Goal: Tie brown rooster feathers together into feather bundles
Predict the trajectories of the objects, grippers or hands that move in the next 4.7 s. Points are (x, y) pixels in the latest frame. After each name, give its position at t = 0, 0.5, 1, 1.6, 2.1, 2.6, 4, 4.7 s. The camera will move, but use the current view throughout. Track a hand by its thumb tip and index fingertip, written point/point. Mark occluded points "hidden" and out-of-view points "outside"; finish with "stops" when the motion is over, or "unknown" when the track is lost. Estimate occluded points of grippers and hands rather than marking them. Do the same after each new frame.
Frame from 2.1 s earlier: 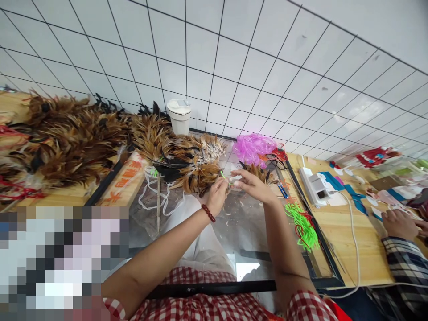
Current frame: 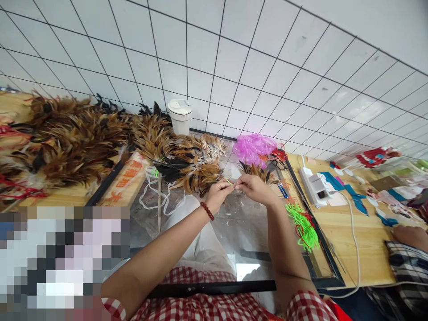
small feather bundle tied with green cord: (231, 185) (232, 185) (232, 186) (232, 186) (232, 183) (233, 184) (259, 178) (259, 177)
right hand: (237, 188)/(237, 189) (235, 188)/(236, 190) (234, 185)/(233, 186) (235, 185)/(235, 185) (240, 178)/(240, 179) (242, 187)/(240, 180) (266, 182)/(269, 189) (231, 179)/(227, 177)

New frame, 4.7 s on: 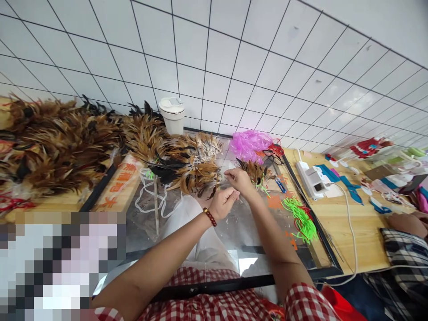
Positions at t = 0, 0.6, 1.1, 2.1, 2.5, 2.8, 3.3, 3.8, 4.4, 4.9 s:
bunch of neon green cords: (302, 220) (301, 219) (278, 205) (273, 198) stops
small bunch of loose brown feathers: hidden hidden hidden (221, 175) (225, 174) (232, 176) (224, 172) (199, 158) (213, 161) (223, 168)
left hand: (238, 191)/(237, 202) (238, 191)/(237, 199) (238, 191)/(236, 199) (244, 202)/(240, 208) (233, 186)/(233, 194) (227, 180)/(227, 179) (225, 176)/(224, 179) (204, 158)/(200, 160) (220, 165)/(216, 167) (226, 171)/(223, 172)
right hand: (228, 177)/(225, 175) (299, 209)/(306, 205) (284, 203)/(280, 199) (225, 178)/(220, 174) (230, 178)/(232, 179) (227, 179)/(230, 178) (226, 177)/(225, 176) (218, 186)/(213, 186) (230, 177)/(234, 180) (230, 176)/(232, 178)

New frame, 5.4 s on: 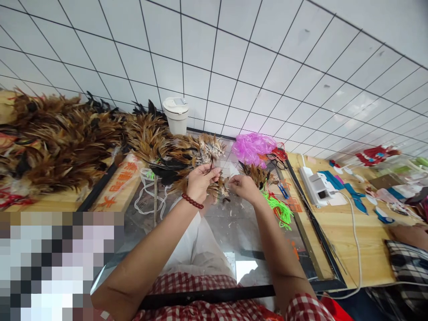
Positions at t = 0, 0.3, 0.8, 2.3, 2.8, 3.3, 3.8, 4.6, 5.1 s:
small bunch of loose brown feathers: (214, 163) (211, 162) (216, 165) (157, 136) (134, 132) (132, 131) (212, 165) (229, 180) (211, 166)
left hand: (222, 169)/(216, 168) (214, 164)/(212, 164) (220, 170)/(217, 170) (164, 137)/(162, 138) (144, 136)/(139, 132) (146, 132)/(141, 133) (222, 167)/(220, 168) (231, 183)/(230, 184) (216, 172)/(214, 171)
right hand: (230, 188)/(227, 188) (229, 186)/(224, 183) (231, 177)/(232, 180) (222, 175)/(217, 174) (210, 164)/(204, 161) (215, 166)/(206, 161) (224, 207)/(221, 211) unknown

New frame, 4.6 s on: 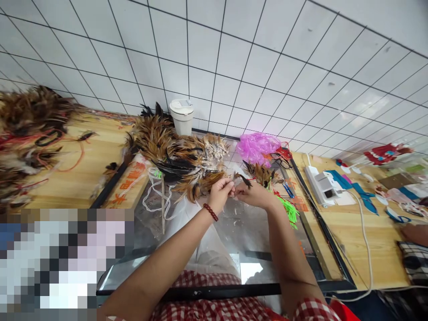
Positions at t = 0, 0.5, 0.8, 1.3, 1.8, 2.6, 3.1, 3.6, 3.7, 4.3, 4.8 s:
small bunch of loose brown feathers: (234, 178) (217, 165) (224, 173) (224, 170) (228, 171) (229, 176) (234, 177) (234, 179) (233, 179) (225, 170) (221, 169)
left hand: (236, 182)/(235, 183) (221, 170)/(219, 169) (228, 179)/(224, 179) (229, 177)/(227, 180) (233, 180)/(232, 182) (230, 177)/(229, 179) (239, 187)/(235, 194) (239, 187)/(236, 191) (238, 187)/(236, 191) (229, 176)/(229, 178) (224, 171)/(224, 173)

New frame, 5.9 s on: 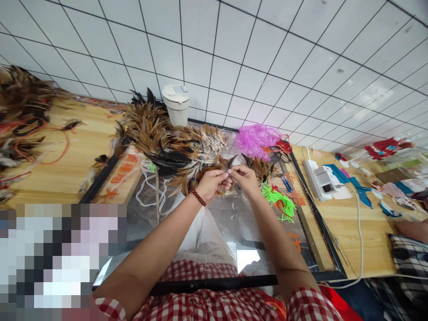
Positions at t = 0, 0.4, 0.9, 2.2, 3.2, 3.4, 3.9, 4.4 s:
small bunch of loose brown feathers: (227, 166) (225, 164) (223, 164) (217, 158) (216, 159) (216, 159) (217, 159) (225, 163)
left hand: (231, 175)/(231, 178) (227, 171)/(227, 172) (225, 169)/(225, 170) (219, 164)/(218, 165) (219, 164)/(218, 164) (219, 164)/(218, 165) (220, 164)/(219, 165) (227, 169)/(226, 171)
right hand: (229, 171)/(230, 172) (235, 176)/(235, 178) (235, 179)/(237, 182) (239, 183)/(234, 184) (239, 172)/(234, 170) (237, 175)/(233, 174) (237, 171)/(241, 167) (232, 170)/(232, 169)

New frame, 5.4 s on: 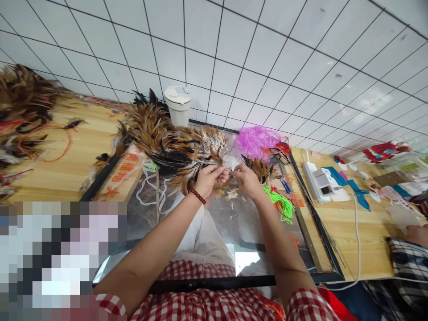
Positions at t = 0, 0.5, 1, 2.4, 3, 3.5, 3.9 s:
small bunch of loose brown feathers: (221, 164) (226, 166) (228, 165) (224, 163) (227, 164) (214, 158) (214, 158)
left hand: (225, 168)/(225, 170) (228, 170)/(226, 172) (234, 176)/(231, 180) (227, 167)/(226, 171) (229, 172)/(228, 175) (215, 160)/(215, 165) (216, 161)/(216, 165)
right hand: (236, 178)/(228, 176) (236, 169)/(238, 169) (232, 171)/(233, 170) (234, 170)/(235, 173) (236, 169)/(232, 167) (236, 174)/(232, 174) (239, 169)/(239, 171)

